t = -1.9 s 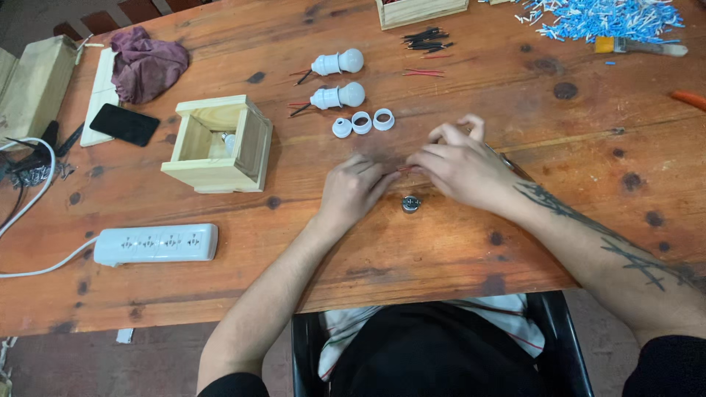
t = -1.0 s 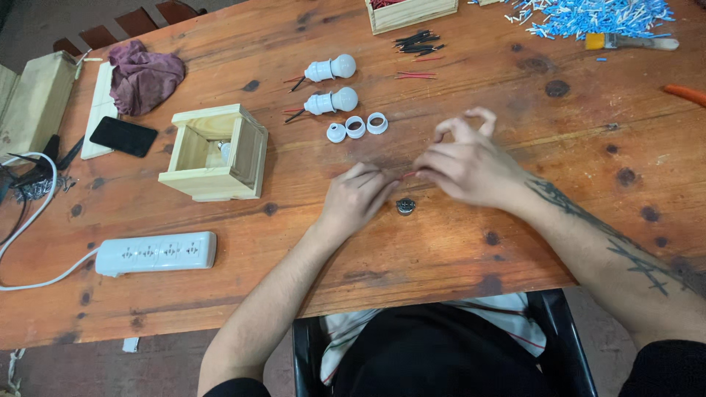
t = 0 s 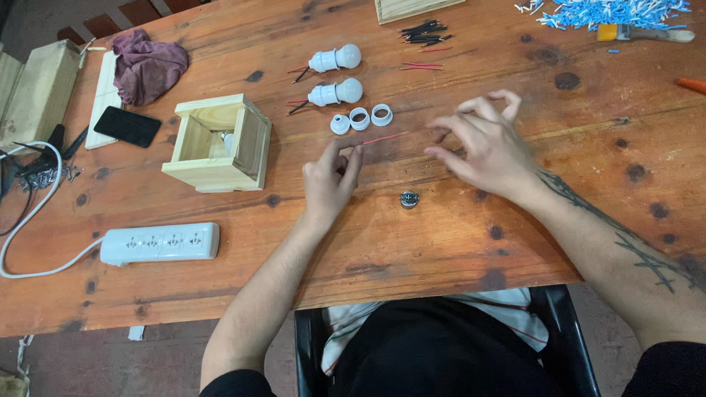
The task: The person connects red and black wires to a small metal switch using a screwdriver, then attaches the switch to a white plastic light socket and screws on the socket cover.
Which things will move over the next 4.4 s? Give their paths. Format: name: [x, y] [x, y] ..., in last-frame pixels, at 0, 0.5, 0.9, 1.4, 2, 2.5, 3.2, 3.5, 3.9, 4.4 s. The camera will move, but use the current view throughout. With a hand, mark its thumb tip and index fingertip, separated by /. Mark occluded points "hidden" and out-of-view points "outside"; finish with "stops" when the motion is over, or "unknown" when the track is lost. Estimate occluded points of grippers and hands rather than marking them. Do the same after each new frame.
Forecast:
short red wire: [383, 139] [396, 159] [393, 154] [397, 153] [388, 147] [399, 150] [419, 161] [433, 152] [422, 170] [419, 172]
left hand: [355, 151]/[357, 148] [373, 161]/[373, 157] [368, 158]/[368, 156] [374, 158]/[375, 154] [367, 153]/[369, 148] [374, 156]/[374, 151] [394, 169]/[398, 162] [391, 196]/[407, 158] [414, 211]/[409, 154] [410, 206]/[405, 188]
right hand: [433, 146]/[433, 128] [421, 163]/[423, 159] [420, 163]/[420, 145] [423, 157]/[424, 152] [438, 133]/[445, 127] [427, 151]/[429, 148] [412, 169]/[405, 158] [424, 160]/[426, 156] [418, 179]/[418, 177] [416, 176]/[415, 178]

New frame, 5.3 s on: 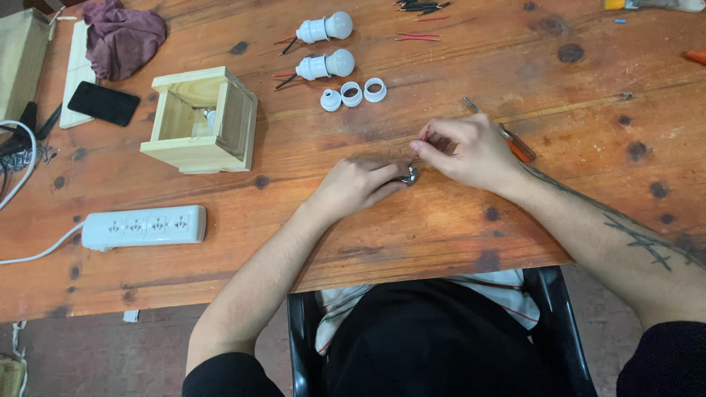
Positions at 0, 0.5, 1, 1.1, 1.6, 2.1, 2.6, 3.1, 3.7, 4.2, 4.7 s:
short red wire: [421, 140] [415, 149] [413, 148] [412, 149] [417, 145] [413, 152] [417, 145] [418, 153] stops
right hand: [419, 144]/[420, 145] [412, 156]/[412, 157] [408, 157]/[411, 157] [408, 156]/[409, 158] [412, 149]/[414, 151] [408, 159]/[412, 159] [413, 151]/[418, 154] [413, 159]/[413, 162] [411, 162]/[413, 162] [410, 157]/[415, 158] [408, 156]/[417, 158]

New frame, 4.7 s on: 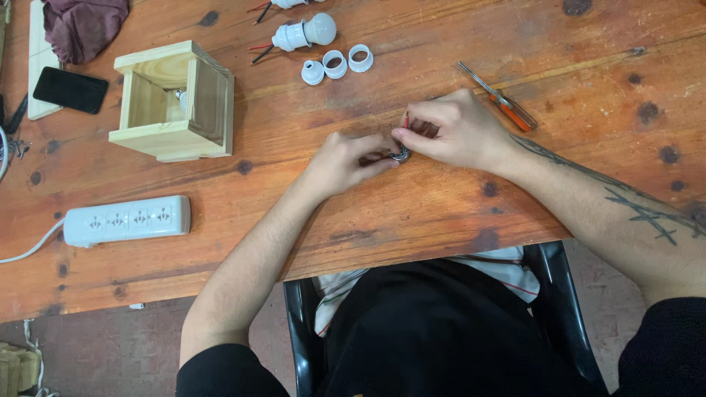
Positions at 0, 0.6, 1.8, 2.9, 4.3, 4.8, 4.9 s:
short red wire: [404, 125] [414, 111] [406, 110] [401, 120] [393, 128] stops
left hand: [396, 166]/[397, 153] [403, 155]/[392, 130] [389, 158]/[381, 141] [390, 159]/[382, 149] [391, 162]/[378, 137] stops
right hand: [397, 130]/[407, 133] [403, 110]/[415, 118] [404, 119]/[406, 107] [400, 125]/[398, 116] [390, 135]/[396, 130] [396, 141]/[389, 131] [398, 139]/[390, 133]

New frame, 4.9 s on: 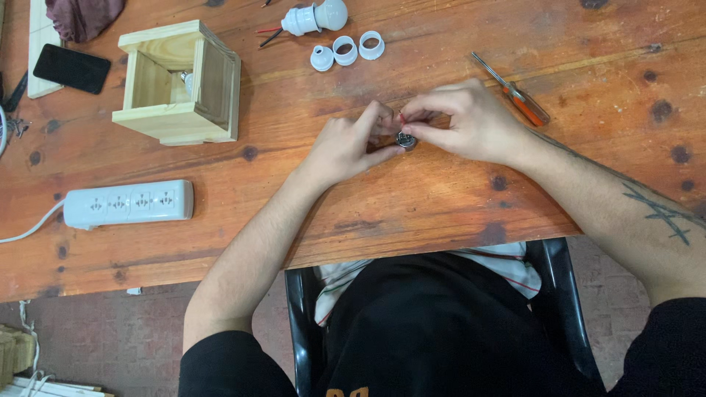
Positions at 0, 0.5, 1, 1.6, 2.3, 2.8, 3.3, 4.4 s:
left hand: [399, 152]/[389, 122] [404, 154]/[389, 123] [401, 152]/[388, 120] [406, 153]/[410, 119] [414, 158]/[405, 135] [413, 157]/[403, 135] stops
right hand: [410, 128]/[402, 121] [410, 127]/[399, 122] [408, 127]/[404, 120] [406, 130]/[413, 123] [412, 133]/[409, 125] [407, 136]/[406, 133] [402, 139]/[419, 138] [411, 136]/[410, 138]

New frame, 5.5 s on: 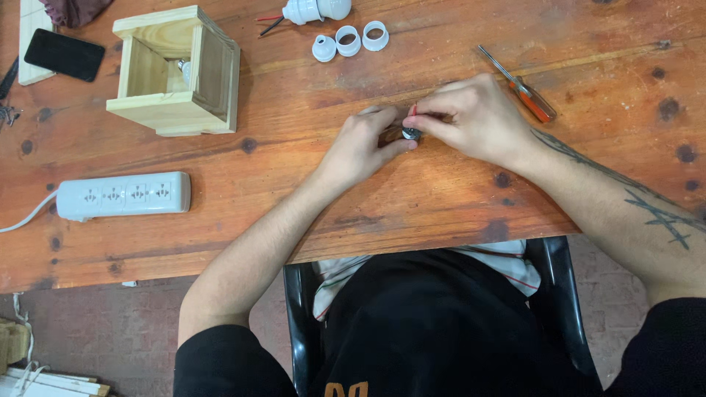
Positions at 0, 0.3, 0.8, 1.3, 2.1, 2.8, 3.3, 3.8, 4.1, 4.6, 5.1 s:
short red wire: [414, 112] [416, 111] [422, 112] [420, 112] [416, 116] [422, 123] [419, 112] [417, 117] [423, 115] [443, 73] [430, 101]
left hand: [417, 145]/[403, 129] [418, 146]/[408, 125] [426, 151]/[403, 132] [420, 152]/[408, 128] [424, 150]/[400, 133] [425, 150]/[406, 131] [426, 149]/[405, 132] [425, 147]/[406, 131] [424, 148]/[404, 131] [425, 155]/[408, 124] [422, 134]/[419, 123]
right hand: [405, 122]/[412, 118] [409, 125]/[414, 118] [411, 125]/[418, 123] [417, 123]/[423, 123] [408, 129]/[418, 128] [417, 133]/[414, 127] [412, 125]/[418, 122] [408, 131]/[414, 123] [410, 133]/[412, 122] [431, 78]/[431, 92] [415, 112]/[414, 110]

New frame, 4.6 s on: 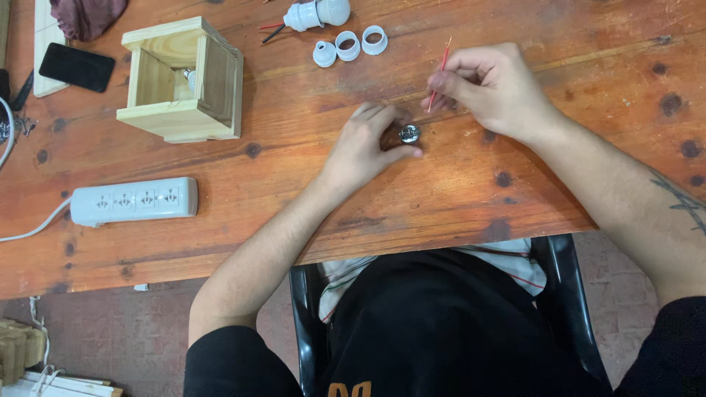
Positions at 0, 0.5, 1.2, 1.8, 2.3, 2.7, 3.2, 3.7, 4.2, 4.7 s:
short red wire: [439, 75] [427, 102] [428, 104] [413, 114] [410, 123] [417, 100] [417, 107] [419, 96] stops
left hand: [424, 156]/[407, 126] [420, 135]/[417, 125] [419, 138]/[425, 126] [412, 127]/[409, 122] [401, 130]/[411, 152] [369, 91]/[394, 113] [419, 146]/[403, 127] [412, 139]/[403, 125] stops
right hand: [427, 80]/[428, 94] [412, 114]/[411, 112] [417, 103]/[420, 94] [415, 106]/[418, 103] [427, 108]/[414, 89] [427, 106]/[420, 96] [412, 123]/[421, 115] [411, 109]/[421, 106] stops

